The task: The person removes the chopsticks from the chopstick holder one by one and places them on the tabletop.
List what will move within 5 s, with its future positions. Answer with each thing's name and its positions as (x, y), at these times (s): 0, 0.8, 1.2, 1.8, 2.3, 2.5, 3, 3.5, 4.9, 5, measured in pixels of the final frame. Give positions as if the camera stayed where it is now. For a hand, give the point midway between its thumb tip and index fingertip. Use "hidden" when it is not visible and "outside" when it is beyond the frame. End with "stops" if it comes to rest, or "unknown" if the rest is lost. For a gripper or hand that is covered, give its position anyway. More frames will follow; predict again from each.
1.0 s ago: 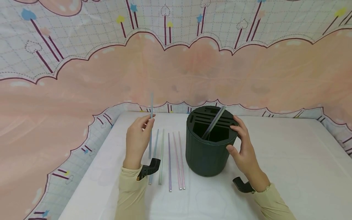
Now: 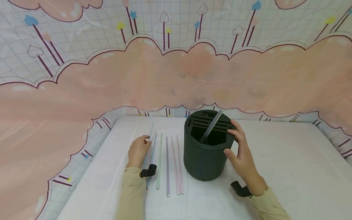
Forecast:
light blue chopstick: (149, 147) hidden hidden (149, 157) stops
purple chopstick: (210, 128) (210, 128) (210, 128) (210, 128) (211, 130) (210, 133) (204, 130) (187, 131) (171, 140) (172, 145)
left hand: (146, 139) (153, 131) (166, 123) (197, 129) (206, 132) (207, 134) (201, 131) (184, 129) (167, 126) (169, 127)

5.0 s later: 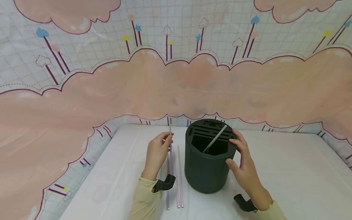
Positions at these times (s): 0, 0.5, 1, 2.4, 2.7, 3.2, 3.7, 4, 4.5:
purple chopstick: (171, 152) (179, 154) (177, 164) hidden hidden (172, 154) stops
light green chopstick: (214, 140) (214, 140) (214, 140) (214, 140) (214, 140) (219, 136) (207, 140) (195, 137) (147, 130)
left hand: (169, 135) (175, 142) (174, 152) (180, 130) (197, 133) (218, 145) (204, 146) (194, 139) (142, 125)

